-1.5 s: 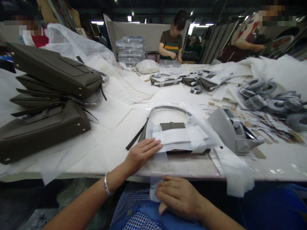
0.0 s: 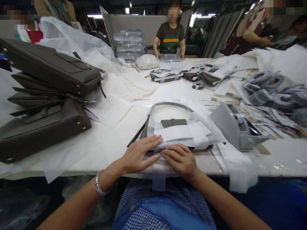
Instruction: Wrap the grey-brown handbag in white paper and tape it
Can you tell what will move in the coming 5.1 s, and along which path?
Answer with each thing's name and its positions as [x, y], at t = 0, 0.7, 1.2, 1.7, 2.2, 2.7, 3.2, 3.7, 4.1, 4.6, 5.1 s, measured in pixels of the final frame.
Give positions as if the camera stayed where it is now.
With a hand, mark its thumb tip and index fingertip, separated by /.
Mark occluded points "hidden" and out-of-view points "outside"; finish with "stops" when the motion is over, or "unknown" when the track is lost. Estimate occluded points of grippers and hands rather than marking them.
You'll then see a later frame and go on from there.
white paper strip: [159, 164] [158, 167] [159, 174] [161, 142] [158, 138] stops
piece of clear tape: hidden hidden hidden hidden hidden hidden hidden [257, 122] [268, 147] [265, 152] [164, 133]
left hand: [157, 156]/[163, 140] [157, 149]/[163, 140] [156, 148]/[164, 140] [156, 148]/[161, 142] [152, 145]/[156, 139] [155, 145]/[161, 141] [154, 149]/[161, 141] [155, 149]/[161, 140] [155, 151]/[161, 140] [155, 150]/[160, 140] [154, 145]/[160, 140]
right hand: [166, 157]/[161, 154] [166, 179]/[155, 173] [166, 184]/[155, 180] [169, 136]/[158, 136] [160, 134]/[163, 133] [160, 127]/[160, 124] [245, 118]/[247, 123] [264, 117]/[264, 123] [272, 149]/[271, 152] [269, 159]/[261, 156] [168, 137]/[169, 137]

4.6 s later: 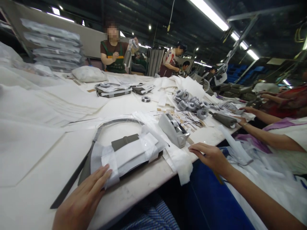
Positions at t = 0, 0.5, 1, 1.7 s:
piece of clear tape: [189, 146] [111, 162] [103, 164] [106, 147]
right hand: [191, 151]/[188, 150] [116, 165]/[119, 163] [108, 161]/[108, 160] [104, 144]/[104, 139]

